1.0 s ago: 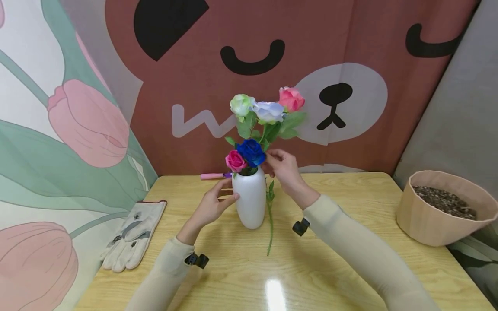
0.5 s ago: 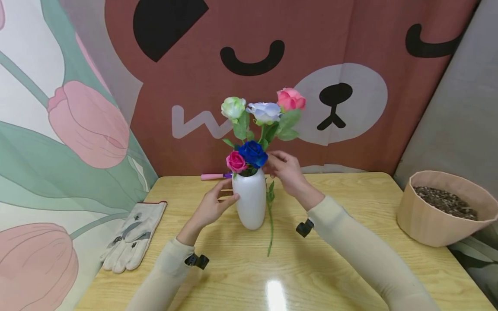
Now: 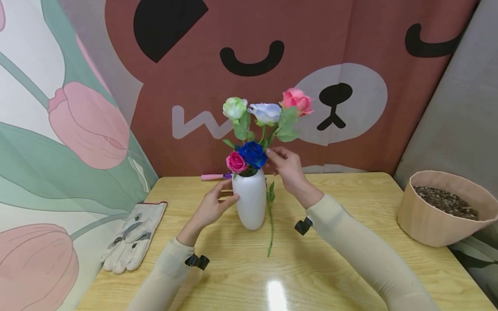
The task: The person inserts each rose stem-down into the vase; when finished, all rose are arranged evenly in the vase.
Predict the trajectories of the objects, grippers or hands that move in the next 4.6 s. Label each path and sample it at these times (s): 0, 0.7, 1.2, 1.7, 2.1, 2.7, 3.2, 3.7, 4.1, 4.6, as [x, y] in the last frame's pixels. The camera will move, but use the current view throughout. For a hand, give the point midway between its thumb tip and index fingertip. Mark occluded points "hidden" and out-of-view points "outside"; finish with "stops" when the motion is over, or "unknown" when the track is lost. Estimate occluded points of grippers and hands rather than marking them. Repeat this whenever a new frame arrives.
coral pink rose: [295, 105] [292, 110] [282, 114] [286, 115] stops
right hand: [268, 151] [269, 149] [264, 156] [267, 159] [272, 172] [274, 191] [274, 200] [273, 207] [273, 209] [272, 213]

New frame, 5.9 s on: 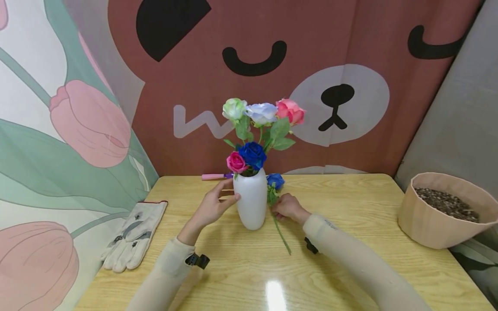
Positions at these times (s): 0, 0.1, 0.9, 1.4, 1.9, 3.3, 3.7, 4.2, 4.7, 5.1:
long-stemmed blue rose: [272, 196] [273, 196] [279, 187] [289, 169] [299, 156] [330, 141] [327, 139] [305, 142] [289, 144] [286, 143]
right hand: [274, 212] [275, 211] [282, 200] [288, 184] [294, 172] [321, 144] [315, 143] [289, 153] [271, 161] [269, 159]

